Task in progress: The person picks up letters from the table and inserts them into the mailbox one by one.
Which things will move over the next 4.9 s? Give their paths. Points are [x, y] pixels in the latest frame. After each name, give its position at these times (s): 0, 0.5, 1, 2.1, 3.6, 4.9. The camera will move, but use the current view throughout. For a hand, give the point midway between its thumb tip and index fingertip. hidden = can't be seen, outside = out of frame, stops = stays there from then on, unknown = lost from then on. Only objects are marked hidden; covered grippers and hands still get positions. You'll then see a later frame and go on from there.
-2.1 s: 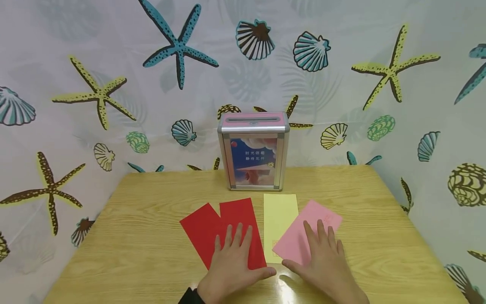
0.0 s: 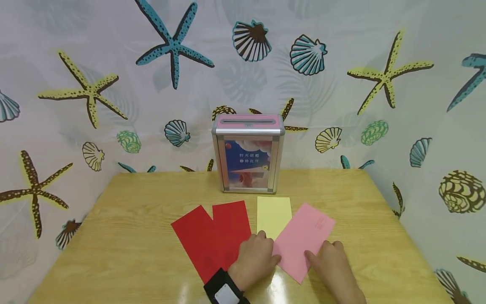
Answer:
pink envelope: [301, 240] [301, 242] [302, 238] [267, 199] [256, 96] [245, 98]
left hand: [274, 249] [275, 251] [271, 247] [248, 217] [233, 110] [228, 109]
right hand: [311, 250] [309, 253] [304, 248] [281, 232] [271, 125] [264, 120]

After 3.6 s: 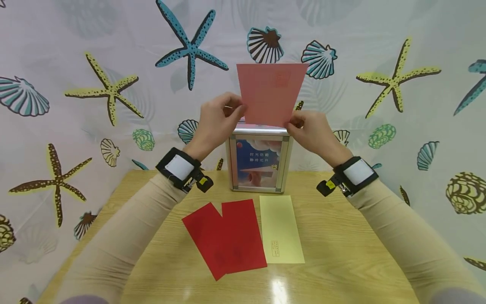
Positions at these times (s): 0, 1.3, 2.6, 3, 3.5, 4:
pink envelope: [270, 97] [258, 99] [264, 101] [260, 104] [261, 103] [265, 98]
left hand: [247, 110] [241, 109] [250, 95] [247, 99] [246, 98] [246, 90]
right hand: [283, 125] [275, 121] [275, 117] [275, 111] [278, 95] [282, 90]

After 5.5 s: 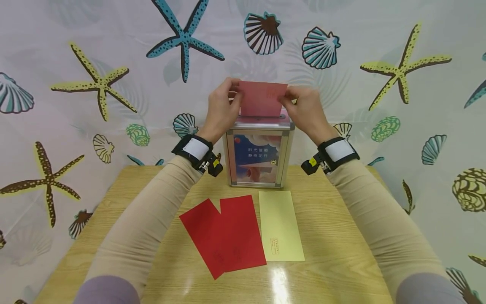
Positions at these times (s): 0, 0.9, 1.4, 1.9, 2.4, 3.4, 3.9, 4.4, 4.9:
pink envelope: [262, 101] [259, 108] [260, 112] [261, 115] hidden hidden hidden hidden hidden
left hand: [245, 91] [245, 101] [247, 109] [247, 116] [239, 131] [229, 199] [252, 209] [263, 202] [267, 199]
right hand: [277, 100] [277, 103] [277, 111] [276, 118] [275, 131] [275, 196] [284, 220] [291, 237] [295, 243]

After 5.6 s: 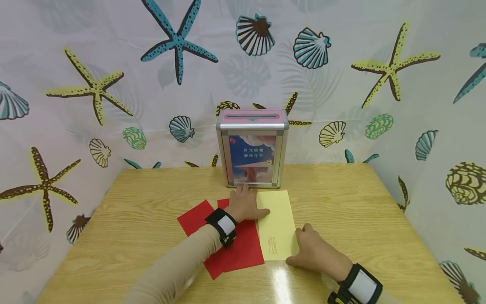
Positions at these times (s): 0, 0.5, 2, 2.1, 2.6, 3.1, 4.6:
yellow envelope: [277, 224] [277, 224] [276, 218] [275, 216] [269, 210] [268, 200] [258, 182]
left hand: [263, 198] [259, 194] [260, 204] [260, 203] [252, 194] [253, 190] [249, 202]
right hand: [291, 245] [290, 244] [292, 236] [294, 236] [290, 236] [290, 230] [277, 210]

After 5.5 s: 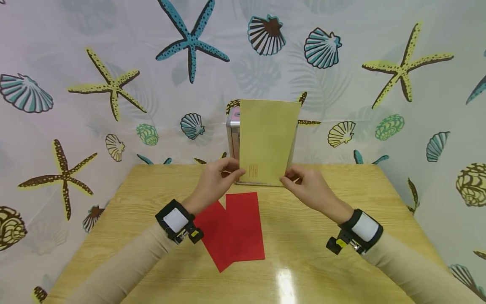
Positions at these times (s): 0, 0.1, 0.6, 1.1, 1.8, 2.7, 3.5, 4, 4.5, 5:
yellow envelope: [266, 145] [267, 141] [270, 116] [272, 90] [268, 72] [262, 68] [265, 84] [267, 92] [262, 92] [264, 96]
left hand: [245, 171] [245, 168] [250, 150] [250, 127] [242, 105] [243, 99] [247, 107] [246, 111] [245, 114] [246, 108]
right hand: [281, 179] [282, 177] [288, 154] [290, 131] [283, 114] [280, 104] [282, 112] [282, 103] [286, 92] [286, 98]

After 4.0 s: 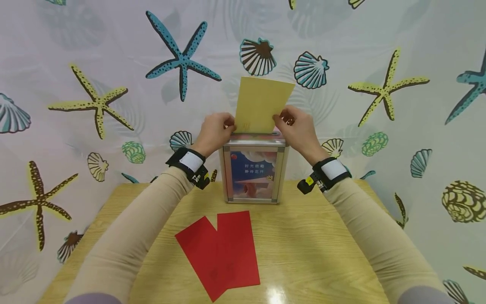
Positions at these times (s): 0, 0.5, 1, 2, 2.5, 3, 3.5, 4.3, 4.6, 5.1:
yellow envelope: [259, 109] [254, 110] [256, 114] [257, 120] [256, 122] [256, 124] [255, 126] [256, 130] [256, 132] hidden
left hand: [238, 127] [237, 130] [238, 125] [243, 119] [243, 124] [243, 116] [242, 120] [242, 129] [244, 130] [246, 127]
right hand: [274, 120] [278, 109] [278, 116] [278, 121] [277, 113] [276, 117] [275, 122] [272, 130] stops

